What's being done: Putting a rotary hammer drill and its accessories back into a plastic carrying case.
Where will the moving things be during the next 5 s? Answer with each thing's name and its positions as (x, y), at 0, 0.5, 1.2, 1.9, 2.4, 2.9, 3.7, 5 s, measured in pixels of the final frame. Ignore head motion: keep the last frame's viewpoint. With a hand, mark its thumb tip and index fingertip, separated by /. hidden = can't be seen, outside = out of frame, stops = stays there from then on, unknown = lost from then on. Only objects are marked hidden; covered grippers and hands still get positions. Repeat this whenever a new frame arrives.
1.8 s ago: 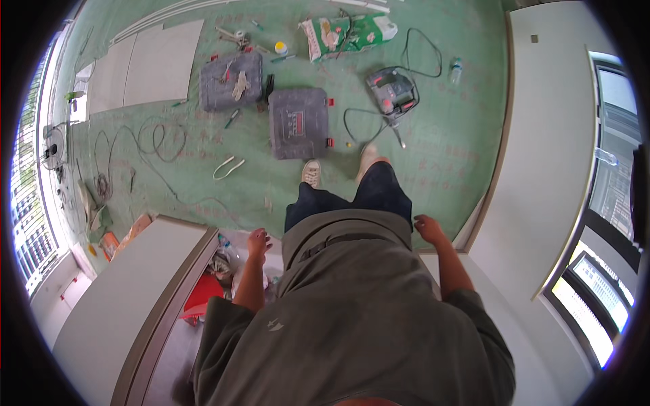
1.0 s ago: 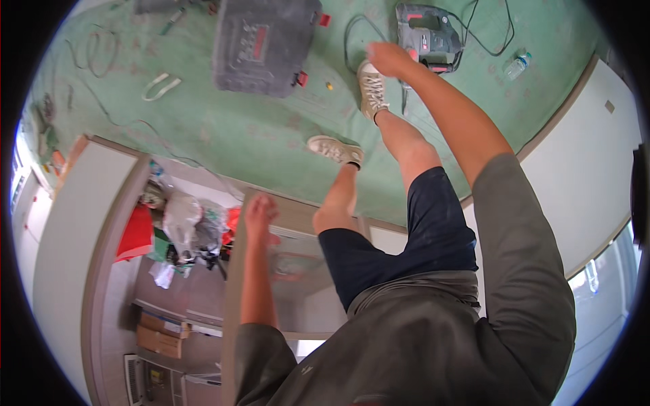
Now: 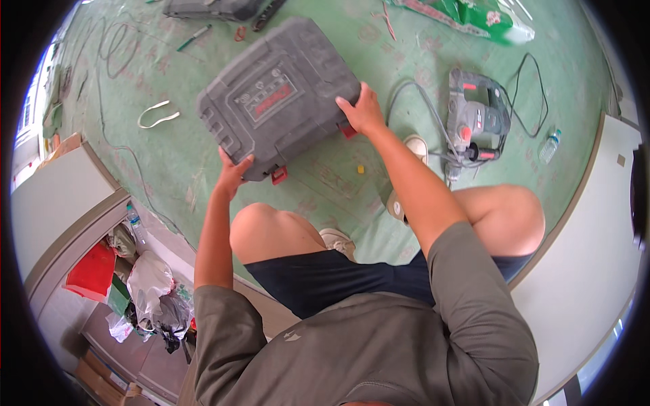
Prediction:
gray plastic carrying case with red latches: (278, 99) (277, 100) (260, 93) (246, 68) (256, 67) stops
corded rotary hammer drill: (475, 117) (475, 117) (475, 117) (475, 117) (475, 117) (475, 117) (471, 110) (480, 81)
flat steel chisel bit: (448, 184) (448, 184) (448, 184) (448, 184) (448, 184) hidden hidden (485, 186)
left hand: (252, 155)/(223, 145) (254, 157)/(231, 151) (146, 130)/(142, 123) (131, 77)/(124, 81) (264, 166)/(250, 148) (276, 188)/(270, 173) (211, 232)/(213, 223) (255, 254)/(252, 247)
right hand: (338, 99)/(366, 83) (353, 85)/(373, 76) (333, 155)/(322, 133) (344, 158)/(326, 135) (346, 165)/(328, 138) (379, 129)/(369, 121) (479, 157)/(477, 143) (517, 108)/(513, 99)

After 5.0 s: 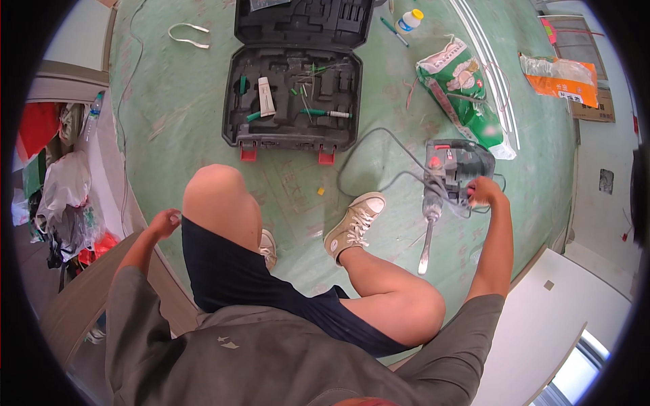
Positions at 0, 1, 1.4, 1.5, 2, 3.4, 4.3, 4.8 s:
corded rotary hammer drill: (453, 173) (417, 199) (426, 221) (423, 227) (430, 224) (415, 226) (370, 190) (355, 174)
flat steel chisel bit: (426, 249) (445, 158) (463, 226) (458, 250) (484, 232) (444, 195) stops
left hand: (179, 221)/(180, 214) (398, 199)/(402, 160) (434, 231)/(449, 199) (432, 244)/(447, 214) (435, 234)/(447, 209) (423, 238)/(436, 209) (388, 207)/(391, 214) (382, 204)/(392, 207)
right hand: (474, 203)/(474, 196) (434, 223)/(433, 220) (424, 246)/(428, 234) (423, 250)/(428, 237) (481, 244)/(489, 221) (424, 254)/(431, 243) (378, 219)/(377, 205) (359, 190)/(374, 188)

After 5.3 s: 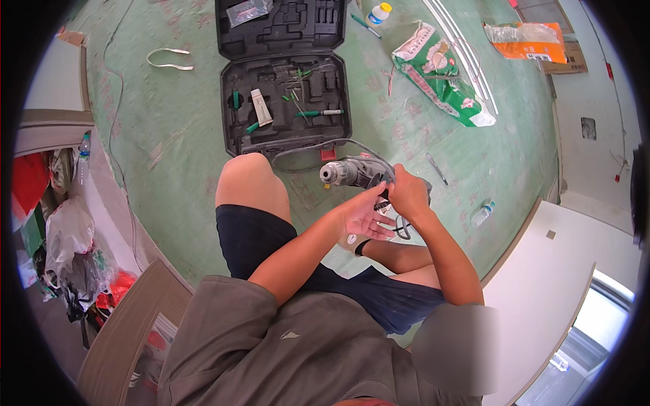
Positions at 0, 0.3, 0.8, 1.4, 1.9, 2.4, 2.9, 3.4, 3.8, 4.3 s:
corded rotary hammer drill: (370, 175) (373, 183) (367, 177) (346, 183) (326, 180) (275, 192) (274, 203) (269, 205) (268, 198) (264, 198)
small green plastic tube: (252, 128) (252, 128) (252, 128) (252, 128) (252, 128) (252, 128) (248, 133) (237, 88) (233, 97) (313, 94)
small green plastic tube: (236, 99) (236, 99) (236, 99) (236, 99) (236, 99) (236, 99) (236, 99) (239, 100) (232, 104) (311, 92)
left hand: (385, 186)/(393, 207) (387, 193)/(385, 211) (365, 175)/(367, 182) (344, 183)/(339, 189) (335, 182)/(326, 191) (280, 205)/(275, 219) (295, 222)/(286, 226) (285, 224)/(280, 229) (286, 210)/(278, 215) (262, 219)/(262, 224)
right hand: (389, 186)/(396, 177) (385, 189)/(394, 181) (454, 163)/(451, 157) (450, 236)/(451, 235) (433, 230)/(436, 227) (375, 120)/(370, 113) (259, 135)/(258, 132) (232, 92)/(233, 95) (233, 106)/(235, 93) (310, 104)/(311, 98)

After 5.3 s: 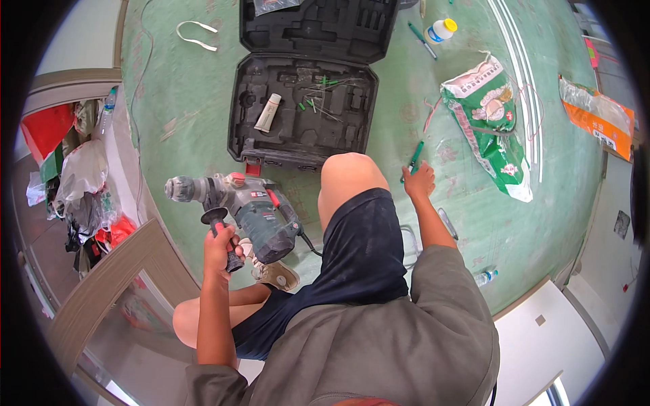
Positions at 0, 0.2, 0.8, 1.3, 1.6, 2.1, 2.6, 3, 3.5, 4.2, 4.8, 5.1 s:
small green plastic tube: (403, 178) (427, 172) (427, 172) (427, 172) (427, 172) (427, 172) (427, 172) (427, 172) (427, 172) hidden hidden hidden
bunch of long screws with green wall plugs: (325, 85) (325, 85) (326, 86) (319, 89) (322, 78) (324, 76) (323, 72) (350, 126) (347, 119) (351, 125) (347, 103) (347, 103)
right hand: (405, 169)/(421, 163) (392, 149)/(401, 137) (327, 109)/(332, 105) (313, 86)/(331, 82) (318, 91)/(329, 81) (331, 85)/(332, 79) (327, 80)/(336, 80) (348, 125)/(353, 128) (337, 141)/(344, 125) (351, 101)/(358, 103) (329, 117)/(329, 113) (323, 104)/(326, 103)

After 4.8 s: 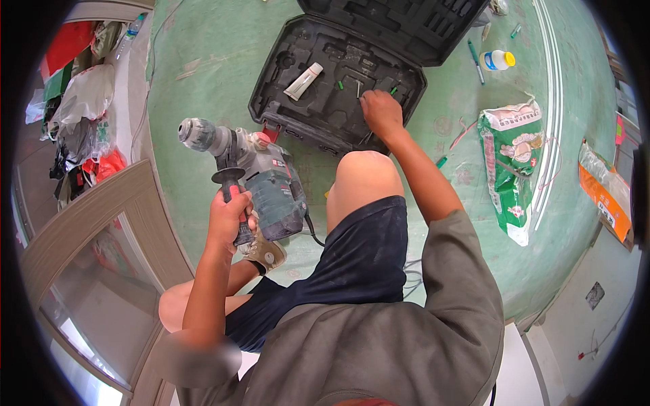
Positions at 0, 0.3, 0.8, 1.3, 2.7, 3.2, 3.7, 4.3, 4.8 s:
white grease tube: (304, 81) (304, 81) (304, 81) (296, 91) (267, 90) (271, 83) (272, 85) (274, 72) (267, 74)
single silver screw: (359, 89) (356, 83) (335, 127) stops
right hand: (364, 103)/(365, 99) (360, 88)/(363, 88) (340, 131)/(343, 127) (316, 85)/(312, 78) (281, 76)/(275, 71) (287, 67)/(278, 63) (286, 74)/(278, 69) (290, 64)/(282, 60) (282, 67)/(276, 68)

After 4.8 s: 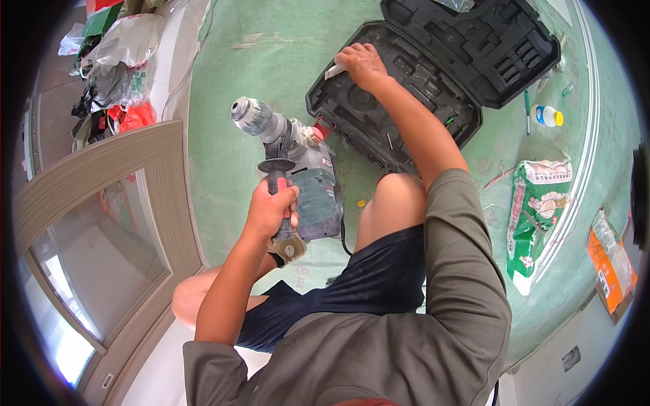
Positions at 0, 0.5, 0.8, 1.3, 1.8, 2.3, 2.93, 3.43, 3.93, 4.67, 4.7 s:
corded rotary hammer drill: (303, 171) (302, 170) (302, 170) (301, 170) (300, 170) (300, 171) (298, 176) (303, 175) (318, 171) (317, 160) (320, 162)
white grease tube: (335, 70) (329, 82) (324, 93) (321, 98) (341, 57) (330, 88) (325, 81) (329, 88) stops
right hand: (347, 66)/(340, 65) (343, 76)/(337, 76) (339, 82)/(332, 81) (337, 89)/(331, 90) (341, 76)/(347, 74) (331, 88)/(343, 98) (338, 85)/(338, 98) (404, 88)/(405, 85) (425, 116)/(422, 115) (342, 148)/(345, 163) (342, 151)/(350, 165)

